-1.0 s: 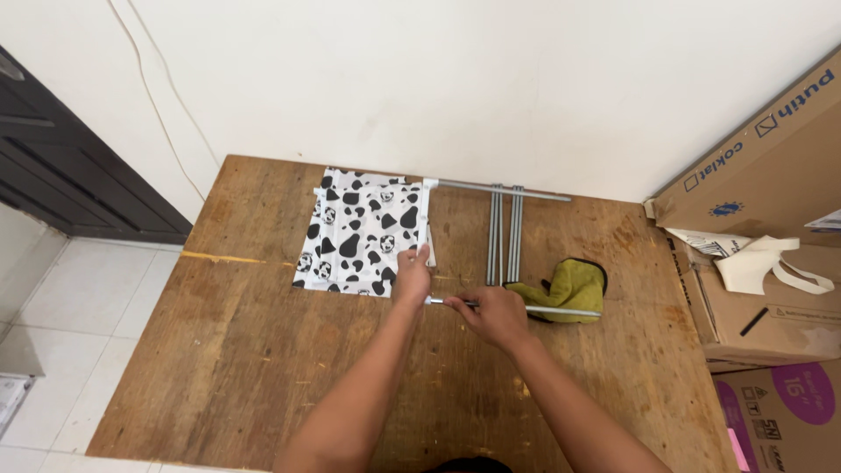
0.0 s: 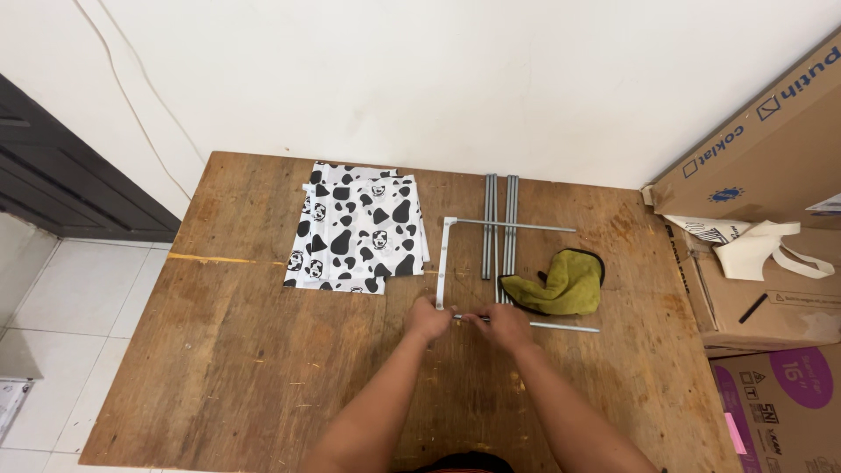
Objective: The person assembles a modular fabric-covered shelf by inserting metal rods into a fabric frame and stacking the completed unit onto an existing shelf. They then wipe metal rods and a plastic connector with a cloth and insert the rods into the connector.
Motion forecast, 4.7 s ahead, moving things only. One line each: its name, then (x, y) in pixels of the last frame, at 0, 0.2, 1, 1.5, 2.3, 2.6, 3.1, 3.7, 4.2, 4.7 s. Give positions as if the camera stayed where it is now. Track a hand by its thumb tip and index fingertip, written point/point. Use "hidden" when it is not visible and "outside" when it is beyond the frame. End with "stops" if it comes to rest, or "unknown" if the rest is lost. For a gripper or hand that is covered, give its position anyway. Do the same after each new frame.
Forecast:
white plastic connector with two metal rods attached: (443, 265) (444, 267) (461, 269) stops
gray metal rod: (493, 227) (493, 227) (493, 227) (493, 227) (493, 227) (493, 227) (495, 230) (499, 238) (495, 286) (472, 295)
left hand: (454, 308)/(443, 304) (460, 311)/(444, 304) (453, 315)/(435, 303) (445, 312)/(433, 305) (466, 309)/(464, 289) (466, 309)/(463, 288) (468, 312)/(464, 296) (471, 315)/(467, 289) (476, 291)/(470, 291) (478, 310)/(474, 311)
right hand: (465, 319)/(473, 318) (464, 321)/(471, 319) (492, 327)/(494, 319) (491, 318)/(499, 308) (486, 288)/(486, 270) (488, 286)/(493, 279) (495, 281)/(500, 281) (491, 285)/(501, 291) (497, 336)/(502, 345) (525, 314)/(548, 279)

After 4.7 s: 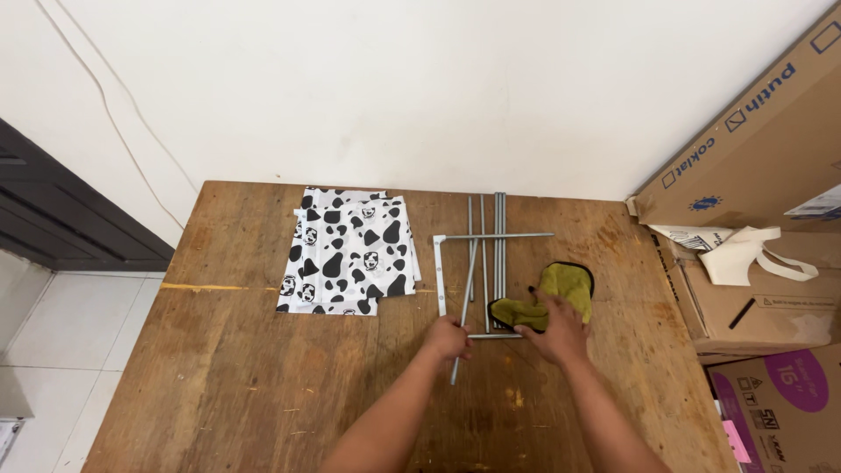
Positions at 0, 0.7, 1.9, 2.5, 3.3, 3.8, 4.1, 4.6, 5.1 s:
gray metal rod: (465, 310) (463, 307) (524, 273) (494, 316) (494, 316) (496, 317) (496, 318) (503, 327) (505, 327)
green cloth with black trim: (555, 297) (601, 291) (517, 279) (554, 278) (529, 288) (511, 298) (505, 302) (523, 302) (522, 309)
left hand: (468, 326)/(465, 327) (460, 328)/(452, 322) (498, 312)/(504, 309) (496, 310)/(490, 343) (488, 316)/(479, 347) (489, 315)/(483, 349) (490, 319)/(483, 351) (497, 327)/(492, 357) (476, 342)/(476, 369)
right hand: (515, 331)/(539, 295) (604, 306)/(621, 314) (515, 264)/(518, 272) (585, 265)/(559, 263) (553, 269)/(531, 271) (530, 279)/(505, 281) (527, 281)/(508, 289) (544, 281)/(525, 285) (543, 287)/(522, 291)

